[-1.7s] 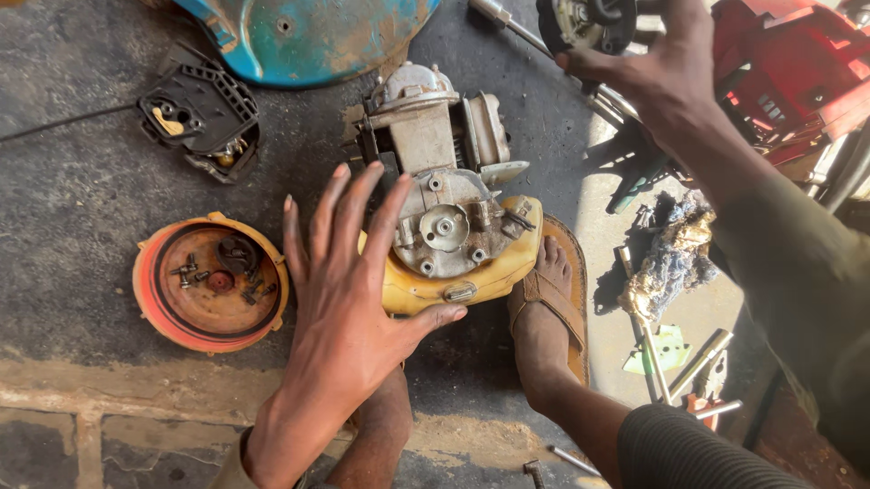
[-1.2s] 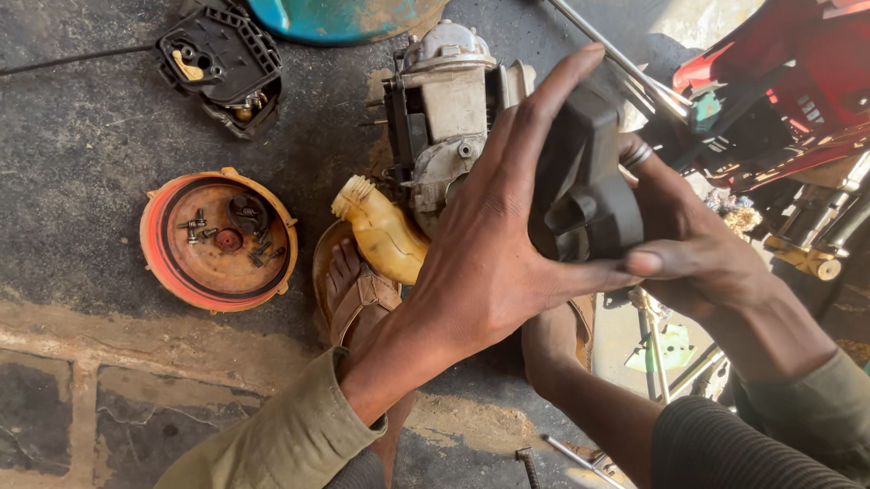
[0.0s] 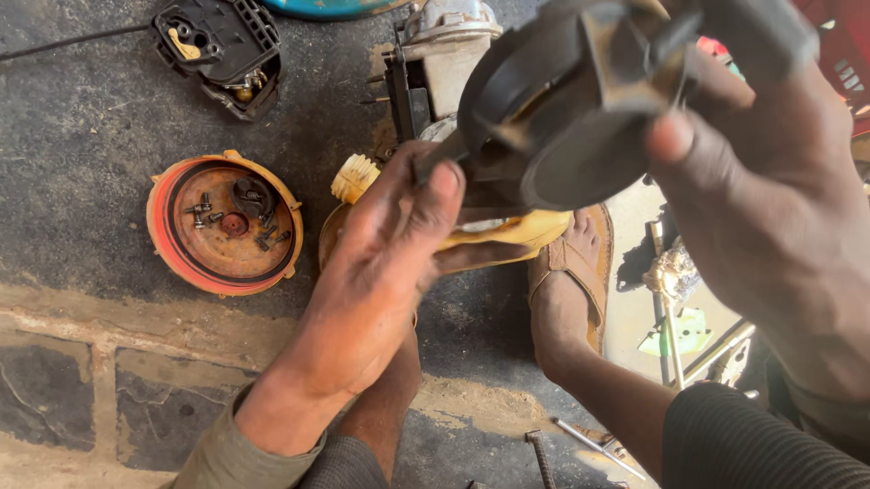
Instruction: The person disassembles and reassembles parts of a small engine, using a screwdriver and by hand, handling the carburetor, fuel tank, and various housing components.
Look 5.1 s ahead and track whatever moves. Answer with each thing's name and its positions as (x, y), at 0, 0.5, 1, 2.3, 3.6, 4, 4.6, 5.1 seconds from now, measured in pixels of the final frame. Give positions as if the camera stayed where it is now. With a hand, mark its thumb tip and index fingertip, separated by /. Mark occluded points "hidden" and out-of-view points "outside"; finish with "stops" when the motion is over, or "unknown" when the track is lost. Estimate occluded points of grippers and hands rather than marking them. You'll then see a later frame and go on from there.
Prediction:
black recoil starter cover: (578, 109) (508, 164) (495, 167) (494, 154) (493, 146) (488, 156) (491, 154) (486, 161)
left hand: (439, 185)/(488, 166) (481, 281)/(475, 246) (467, 260)/(438, 198) (473, 257)/(409, 157) (483, 261)/(409, 161) (493, 255)/(403, 121) (484, 240)/(423, 126) (483, 243)/(414, 112)
right hand: (665, 143)/outside (530, 204)/(537, 80) (500, 188)/(498, 90) (514, 165)/(498, 97) (504, 165)/(499, 108) (490, 178)/(486, 112) (521, 214)/(476, 111) (520, 196)/(484, 86)

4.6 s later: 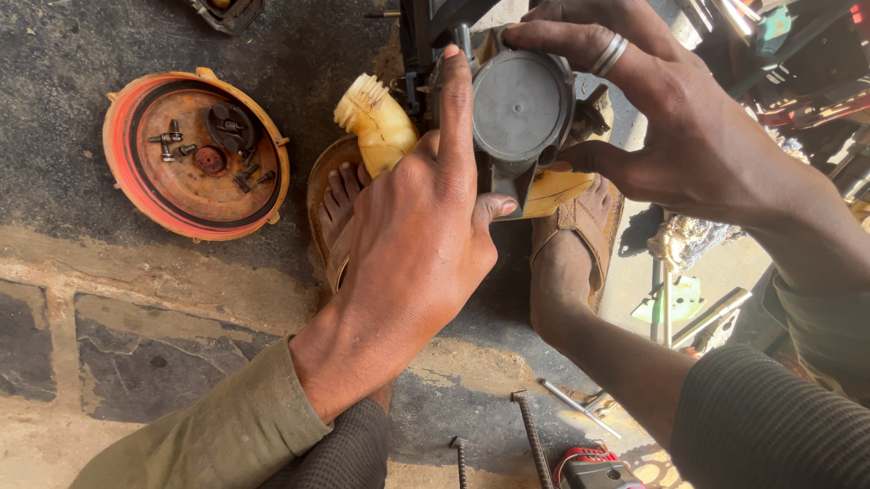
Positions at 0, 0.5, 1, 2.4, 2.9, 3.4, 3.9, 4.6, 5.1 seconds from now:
black recoil starter cover: (514, 106) (514, 103) (512, 130) (499, 146) (495, 133) (504, 133) (536, 149) stops
bunch of small dark screws: (252, 178) (252, 178) (252, 178) (252, 178) (252, 178) (252, 178) (252, 178) (264, 213) (281, 201)
left hand: (505, 199)/(451, 59) (505, 201)/(443, 41) (493, 236)/(424, 76) (490, 239)/(423, 24) (493, 237)/(421, 14) (502, 231)/(407, 10) (234, 223)/(201, 203) (274, 212)/(257, 191) (287, 209)/(268, 184)
right hand: (551, 170)/(519, 41) (549, 151)/(530, 13) (566, 199)/(541, 61) (535, 223)/(541, 97) (537, 215)/(552, 92) (561, 215)/(580, 93) (662, 189)/(687, 144) (655, 252)/(652, 221) (698, 260)/(692, 232)

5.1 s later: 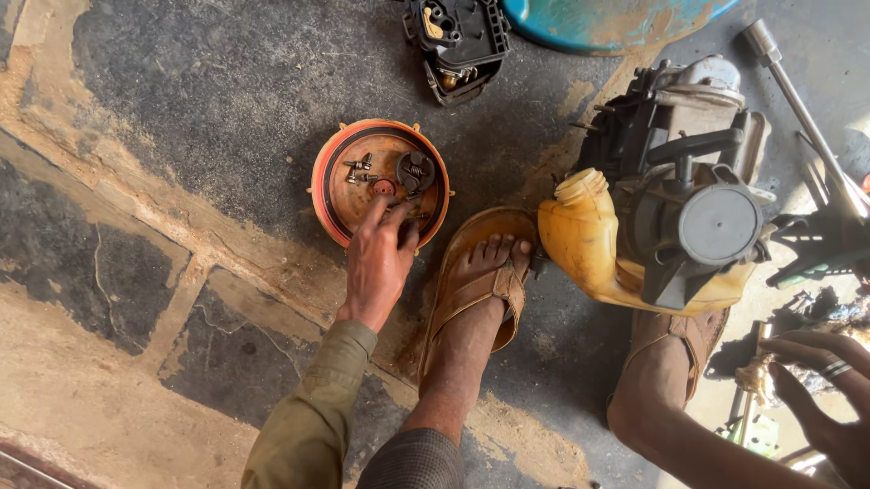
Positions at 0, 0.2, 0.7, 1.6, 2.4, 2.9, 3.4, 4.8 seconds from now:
bunch of small dark screws: (409, 219) (410, 217) (403, 226) (724, 382) (614, 336) (608, 335) (609, 331) hidden
small dark screw: hidden hidden hidden hidden (741, 315) (716, 265) (711, 262) (696, 250)
left hand: (415, 226)/(408, 202) (419, 227)/(417, 204) (416, 223)/(412, 209) (713, 400)/(712, 381) (603, 351)/(600, 327) (597, 351)/(597, 329) (602, 348)/(602, 327) (608, 280)/(614, 261)
right hand: (770, 370)/(768, 341) (758, 375)/(755, 343) (741, 372)/(733, 346) (746, 410)/(734, 371) (755, 332)/(746, 309) (731, 282)/(745, 267) (715, 278)/(728, 264) (729, 175)/(722, 143)

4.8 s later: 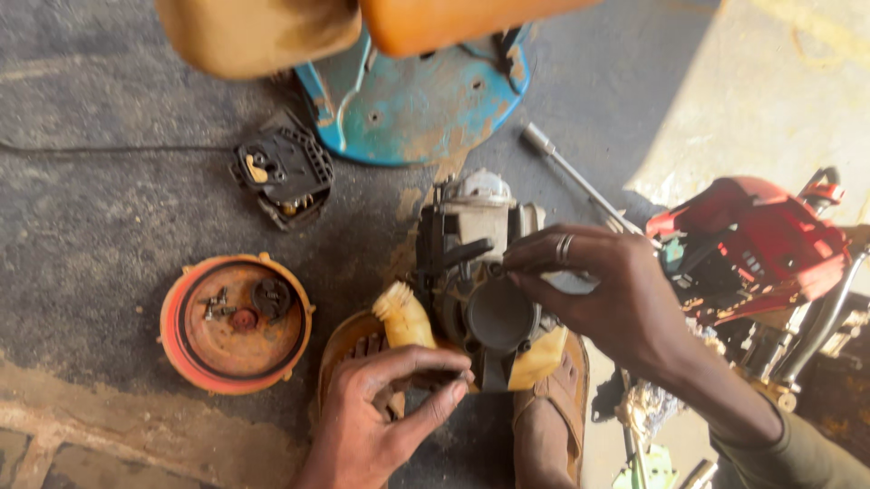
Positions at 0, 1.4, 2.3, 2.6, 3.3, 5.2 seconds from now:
green T-handle screwdriver: (673, 253) (673, 253) (673, 253) (673, 253) (673, 253) (803, 222)
left hand: (457, 389)/(460, 368) (466, 372)/(467, 348) (437, 376)/(469, 336) (444, 378)/(475, 338) (460, 367)/(481, 330) unknown
right hand: (523, 284)/(510, 260) (569, 276)/(562, 266) (696, 325)/(695, 313) (683, 370)/(678, 358) (652, 355)/(643, 340) (780, 414)/(692, 383)

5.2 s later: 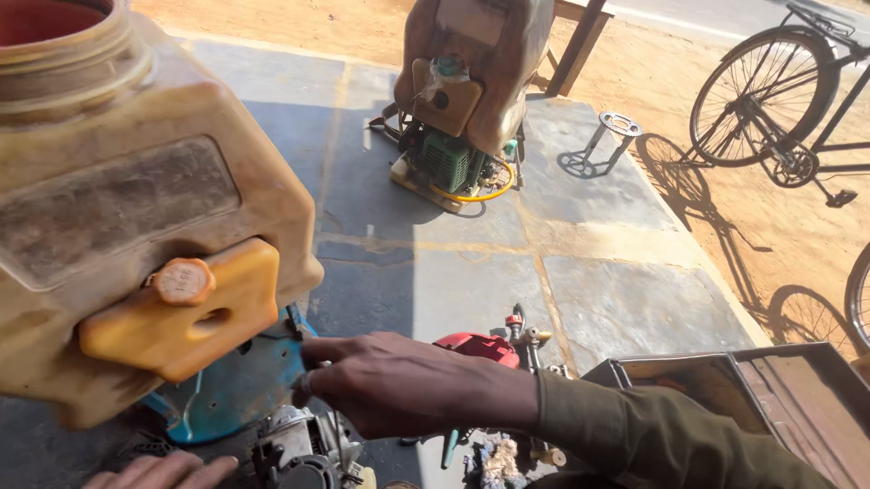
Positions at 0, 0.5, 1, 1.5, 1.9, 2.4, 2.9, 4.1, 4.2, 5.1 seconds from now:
green T-handle screwdriver: (300, 330) (305, 437) (332, 355) (328, 341) (328, 340) (330, 336) (341, 341) (355, 363) (355, 362) (359, 371)
right hand: (354, 406)/(313, 406) (317, 451)/(299, 436) (342, 373)/(320, 352) (335, 349)/(327, 335) (340, 341)/(337, 335) (341, 337)/(333, 327) (352, 343)/(339, 325) (359, 363)/(336, 354) (357, 363)/(337, 355) (376, 376)/(377, 343)

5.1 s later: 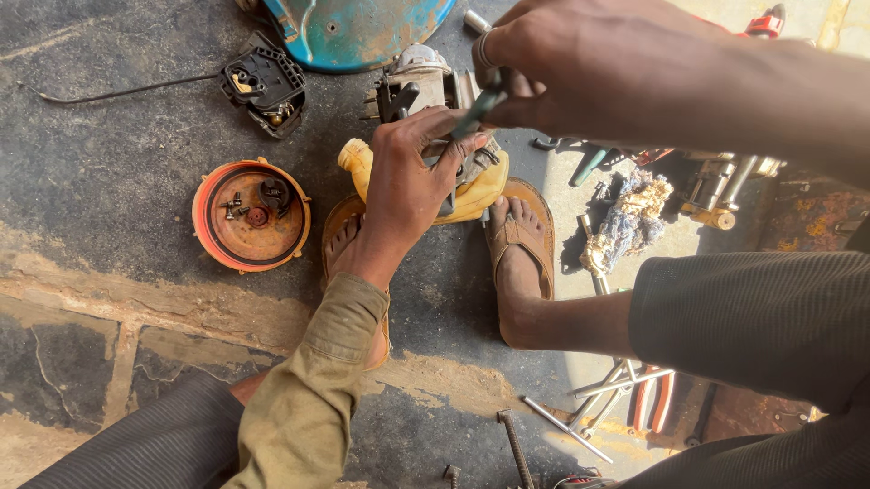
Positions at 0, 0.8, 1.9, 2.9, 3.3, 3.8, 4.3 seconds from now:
green T-handle screwdriver: (480, 109) (487, 108) (464, 117) (484, 125) (482, 112) (485, 123) (474, 115)
left hand: (479, 137)/(483, 123) (479, 142)/(485, 124) (471, 146)/(480, 131) (466, 153)/(482, 135) (473, 153)/(483, 137) (471, 153)/(484, 140) (464, 158)/(478, 142)
right hand: (501, 120)/(508, 76) (484, 105)/(482, 69) (504, 110)/(540, 107) (513, 117)/(524, 93) (498, 120)/(552, 124) (494, 121)/(499, 98) (513, 134)/(486, 107)

